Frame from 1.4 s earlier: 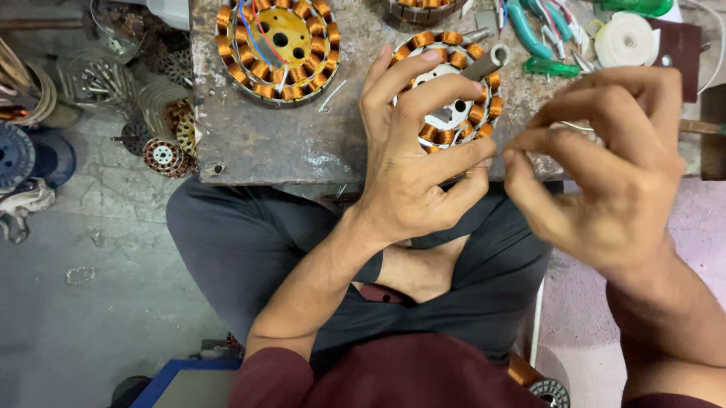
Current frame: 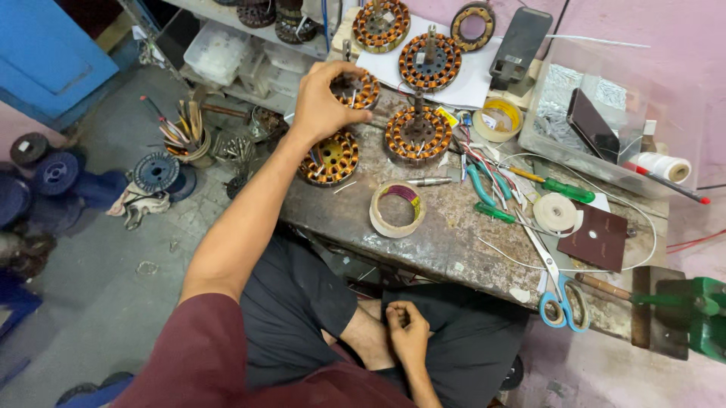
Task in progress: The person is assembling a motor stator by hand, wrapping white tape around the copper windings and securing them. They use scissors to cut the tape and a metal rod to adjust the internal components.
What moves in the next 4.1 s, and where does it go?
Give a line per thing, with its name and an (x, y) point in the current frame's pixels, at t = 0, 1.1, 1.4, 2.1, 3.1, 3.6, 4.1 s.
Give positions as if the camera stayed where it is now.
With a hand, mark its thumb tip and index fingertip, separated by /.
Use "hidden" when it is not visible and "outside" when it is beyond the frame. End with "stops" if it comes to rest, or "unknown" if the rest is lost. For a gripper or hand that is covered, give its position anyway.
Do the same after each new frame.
copper-wound stator with pale hub: (353, 91) (382, 103) stops
copper-wound stator with labelled grey hub: (430, 62) (430, 62) (430, 62) (430, 62) hidden hidden (462, 85)
beige masking tape roll: (396, 210) (404, 212) (403, 208) (404, 206) (405, 206) (409, 206) (421, 205)
left hand: (368, 118)/(359, 74) (353, 126)/(333, 70) (377, 125)/(361, 33) (379, 123)/(362, 34) unknown
right hand: (390, 310)/(391, 307) (401, 234)/(420, 211) (386, 235)/(409, 221) (389, 228)/(426, 197) (389, 230)/(429, 197) (392, 230)/(430, 199) (406, 228)/(431, 217)

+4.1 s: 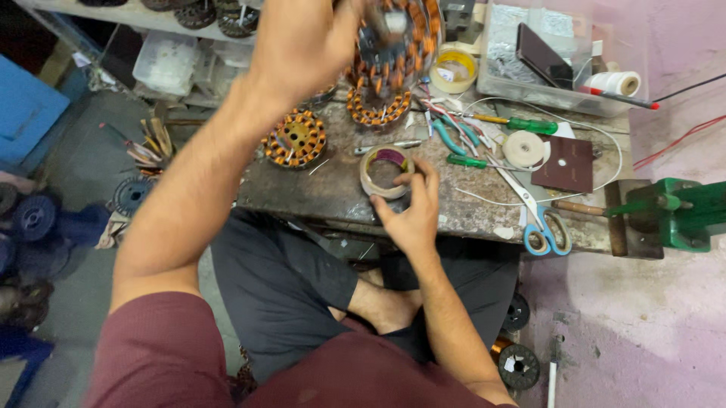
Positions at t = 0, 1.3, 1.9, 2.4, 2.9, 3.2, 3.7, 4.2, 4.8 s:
copper-wound stator with labelled grey hub: (395, 40) (353, 187) (359, 180) (363, 185) (363, 187) (361, 184) (352, 187) (354, 185) (339, 183)
beige masking tape roll: (387, 172) (387, 196) (375, 188) stops
left hand: (352, 2)/(355, 2) (314, 182)/(315, 177) (321, 190)/(326, 171) (347, 203)/(350, 180) (347, 194)/(345, 190) (347, 188)/(346, 181) (318, 202)/(319, 197) (343, 193)/(339, 185) (305, 177)/(297, 167)
right hand: (376, 198)/(398, 183) (377, 221)/(392, 188) (353, 195)/(353, 181) (370, 197)/(375, 196) (421, 205)/(427, 200) (393, 209)/(410, 192) (367, 192)/(363, 177) (350, 212)/(354, 209) (341, 191)/(351, 169)

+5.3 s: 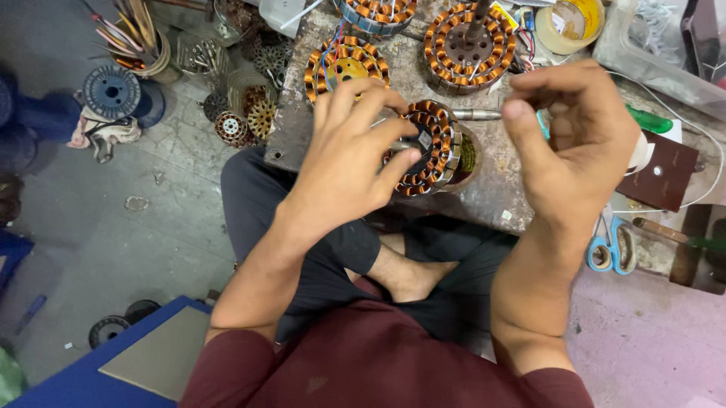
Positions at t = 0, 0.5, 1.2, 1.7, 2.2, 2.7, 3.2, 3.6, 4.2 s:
copper-wound stator with labelled grey hub: (424, 147) (424, 147) (415, 147) (421, 151) (446, 159) (436, 146) stops
left hand: (415, 158)/(410, 134) (413, 169)/(412, 135) (405, 126)/(395, 115) (412, 136)/(404, 130) (475, 153)/(502, 108) (427, 179)/(426, 166) (420, 169)/(415, 167) (414, 172)/(415, 165) (416, 234)/(427, 222)
right hand: (504, 106)/(521, 85) (480, 121)/(493, 110) (420, 150)/(424, 133) (444, 165)/(454, 151) (442, 202)/(470, 180) (437, 197)/(455, 181) (440, 194)/(448, 189) (432, 189)/(441, 181) (428, 240)/(433, 235)

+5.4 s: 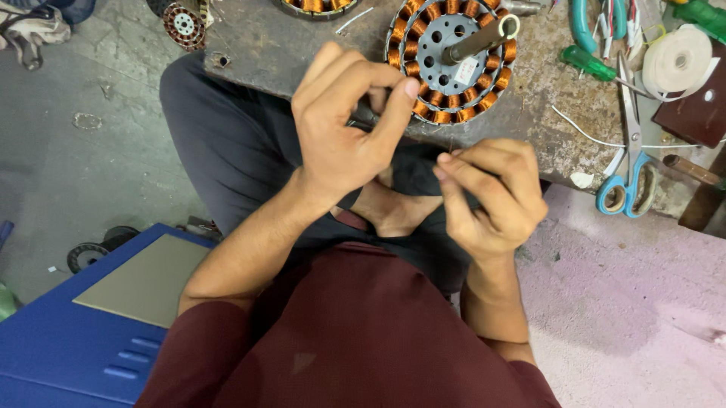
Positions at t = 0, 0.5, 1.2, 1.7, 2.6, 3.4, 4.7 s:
left hand: (410, 75)/(401, 89) (387, 10)/(398, 9) (400, 102)/(378, 112) (413, 153)/(395, 165) (446, 123)/(435, 83) (492, 125)/(461, 85) (459, 92)/(462, 80)
right hand: (436, 159)/(447, 155) (425, 169)/(438, 166) (422, 175)/(431, 170) (467, 159)/(462, 157) (464, 102)/(471, 87) (483, 58)/(502, 54) (517, 37)/(531, 35)

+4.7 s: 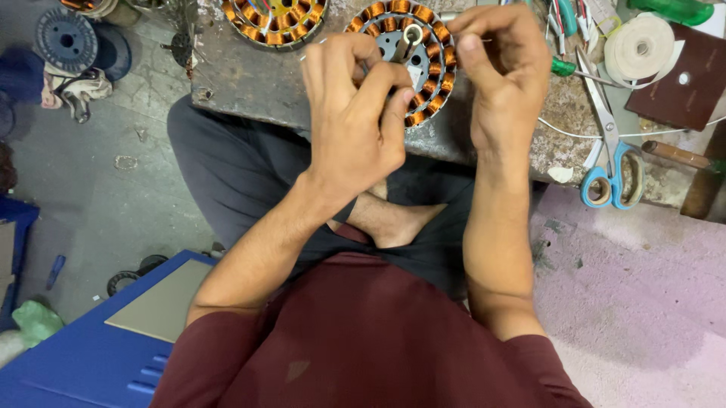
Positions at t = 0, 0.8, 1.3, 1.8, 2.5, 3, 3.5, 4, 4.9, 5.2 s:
copper-wound stator with labelled grey hub: (399, 63) (394, 63) (387, 63) (390, 62) (388, 68) (387, 68) (378, 73) (380, 76) (385, 75) (378, 78)
left hand: (408, 96)/(405, 84) (395, 87)/(408, 68) (377, 101)/(390, 80) (413, 129)/(413, 113) (375, 113)/(359, 107) (384, 69)/(372, 58) (384, 120)/(379, 86) (383, 97)/(374, 92) (383, 107)/(371, 82) (385, 102)/(370, 93)
right hand: (462, 38)/(474, 35) (453, 100)/(462, 109) (441, 115)/(453, 98) (420, 76)/(426, 66) (447, 96)/(456, 99) (407, 144)/(391, 131) (407, 113)/(393, 89) (431, 131)/(422, 114) (412, 92)/(411, 82) (405, 123)/(414, 86)

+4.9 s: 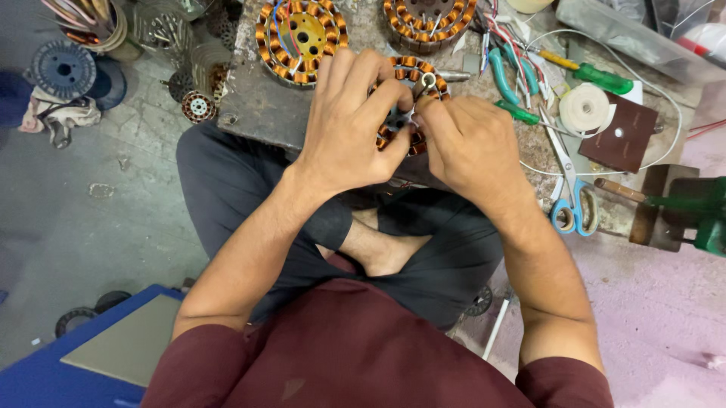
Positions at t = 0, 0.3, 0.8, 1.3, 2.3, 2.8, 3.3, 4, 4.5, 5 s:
copper-wound stator with labelled grey hub: (406, 104) (402, 106) (398, 103) (397, 102) (399, 99) (399, 99) (399, 100) (401, 105) (418, 108) (432, 114)
left hand: (403, 129)/(399, 107) (405, 126)/(395, 116) (412, 114)/(416, 98) (404, 138)/(392, 116) (396, 123)/(398, 99) (415, 115)/(415, 102) (406, 117)/(422, 96) (421, 137)/(413, 117) (423, 133)/(425, 123) (441, 128)/(442, 119)
right hand: (424, 120)/(426, 111) (421, 143)/(432, 113) (423, 167)/(410, 147) (420, 125)/(419, 113) (425, 131)/(415, 112) (435, 150)/(433, 137) (417, 166)/(402, 149) (431, 119)/(434, 113) (562, 169)/(578, 155) (574, 214)/(593, 197)

